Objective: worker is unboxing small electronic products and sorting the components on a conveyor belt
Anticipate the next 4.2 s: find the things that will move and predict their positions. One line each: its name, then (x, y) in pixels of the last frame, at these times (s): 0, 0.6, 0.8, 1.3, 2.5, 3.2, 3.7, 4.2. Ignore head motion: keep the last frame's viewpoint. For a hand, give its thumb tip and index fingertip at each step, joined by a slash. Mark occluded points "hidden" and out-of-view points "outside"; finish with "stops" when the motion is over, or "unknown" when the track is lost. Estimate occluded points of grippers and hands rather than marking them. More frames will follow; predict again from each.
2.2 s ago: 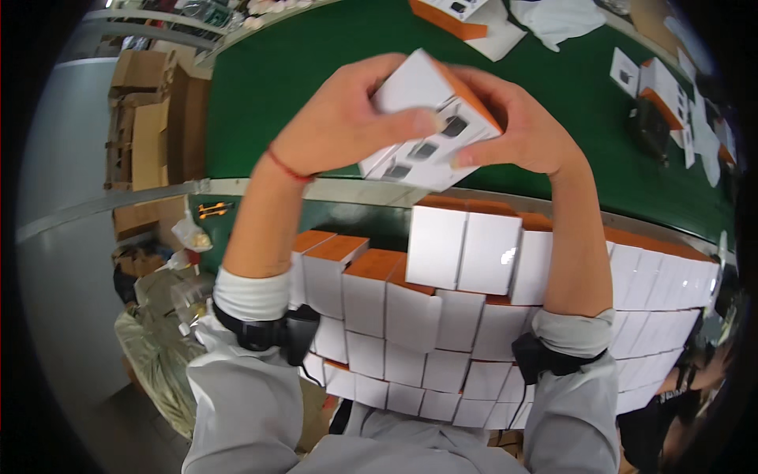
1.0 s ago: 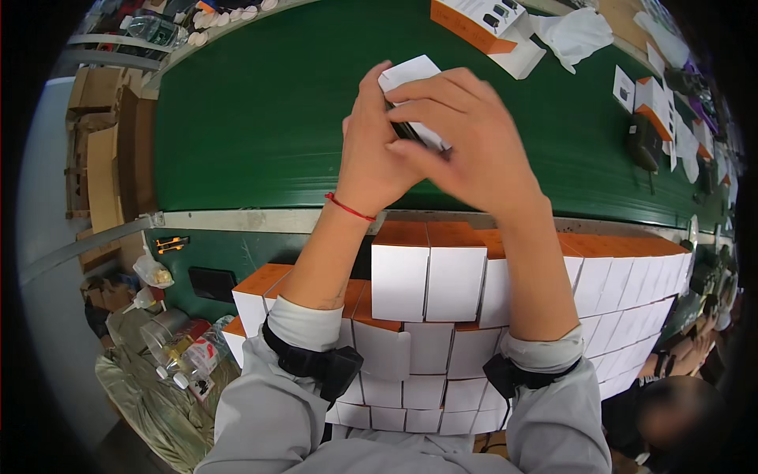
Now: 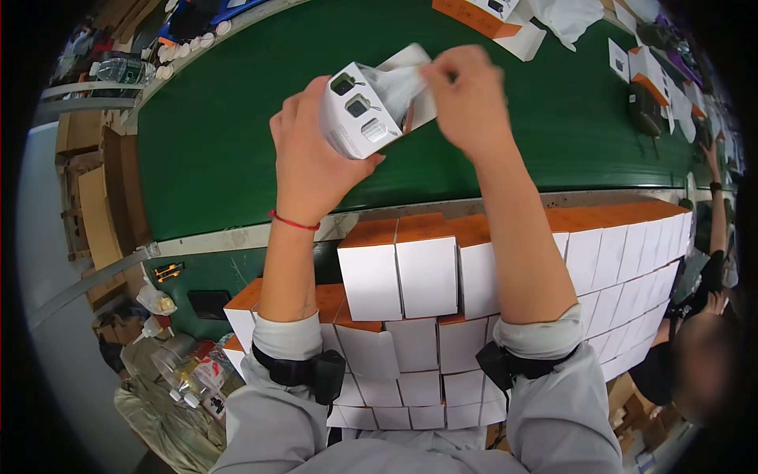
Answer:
white and orange product box: (367, 111) (357, 116) (361, 111) (321, 94) (464, 33) stops
white and orange product box: (370, 274) (370, 274) (370, 274) (370, 274) (364, 152) (378, 133) (358, 141) (338, 138)
white wrapping bag: (400, 85) (488, 61) (441, 49) (478, 30) (561, 15) stops
white instruction leaflet: hidden hidden hidden (415, 16) (403, 4) stops
left hand: (370, 156)/(333, 80) (348, 163)/(324, 90) (358, 154)/(331, 81) (328, 126)/(270, 68) (336, 108)/(310, 71) (385, 180)/(337, 87) (346, 180)/(333, 98) (355, 175)/(311, 100)
right hand: (417, 73)/(426, 79) (468, 80)/(484, 68) (417, 98)/(423, 76) (431, 54)/(479, 31) (372, 161)/(364, 75) (383, 131)/(395, 98) (381, 152)/(378, 94) (422, 92)/(400, 56)

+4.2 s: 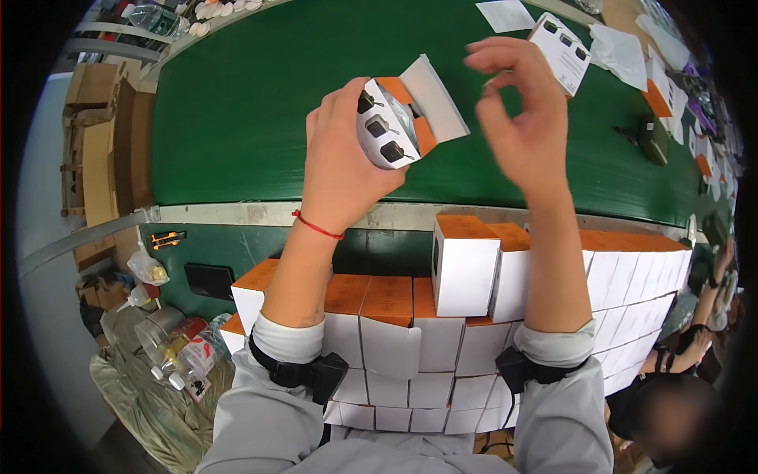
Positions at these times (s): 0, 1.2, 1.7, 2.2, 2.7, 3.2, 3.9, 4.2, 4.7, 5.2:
white and orange product box: (391, 123) (392, 135) (420, 135) (408, 17) stops
white and orange product box: (464, 269) (464, 269) (464, 269) (464, 269) (418, 148) (408, 130) (414, 143) (396, 133) (398, 132) (393, 136)
white wrapping bag: (403, 115) (509, 90) (489, 74) (556, 62) (584, 57) stops
white wrapping bag: hidden hidden hidden hidden hidden hidden (421, 134) (440, 126) (431, 114) (562, 107)
left hand: (399, 164)/(371, 79) (379, 172)/(373, 98) (403, 168)/(414, 78) (452, 220)/(436, 138) (400, 182)/(388, 109) (423, 168)/(368, 93) (404, 182)/(373, 96) (394, 172)/(372, 94) (396, 172)/(373, 92) (385, 176)/(370, 100)
right hand: (487, 95)/(477, 57) (502, 98)/(517, 91) (454, 113)/(466, 81) (484, 83)/(521, 36) (448, 95)/(461, 66) (405, 149)/(431, 81) (483, 97)/(466, 62) (416, 142)/(428, 115) (438, 116)/(438, 107) (508, 110)/(526, 102)

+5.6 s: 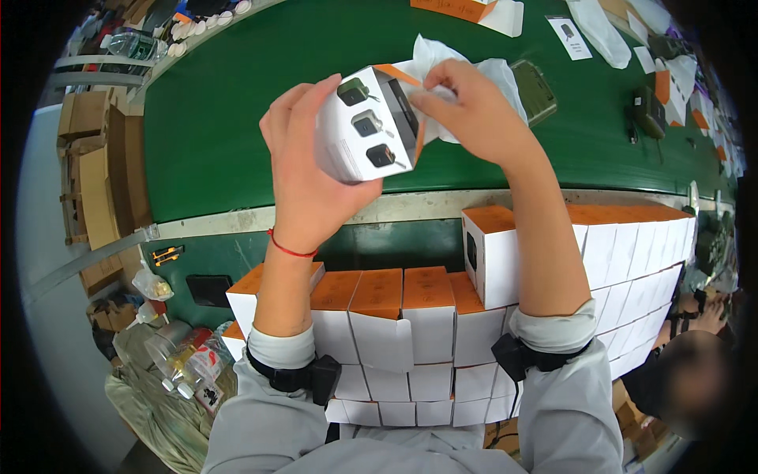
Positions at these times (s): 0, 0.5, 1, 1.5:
white and orange product box: (367, 124) (362, 112) (278, 72) (298, 51)
white wrapping bag: (474, 81) (439, 64) (481, 12) (537, 57)
white instruction leaflet: hidden hidden (409, 13) (427, 52)
left hand: (368, 167)/(340, 82) (362, 153)/(336, 77) (302, 112)/(257, 82) (487, 292)/(471, 205)
right hand: (414, 104)/(427, 89) (413, 84)/(433, 67) (439, 54)/(463, 12) (438, 46)/(448, 33)

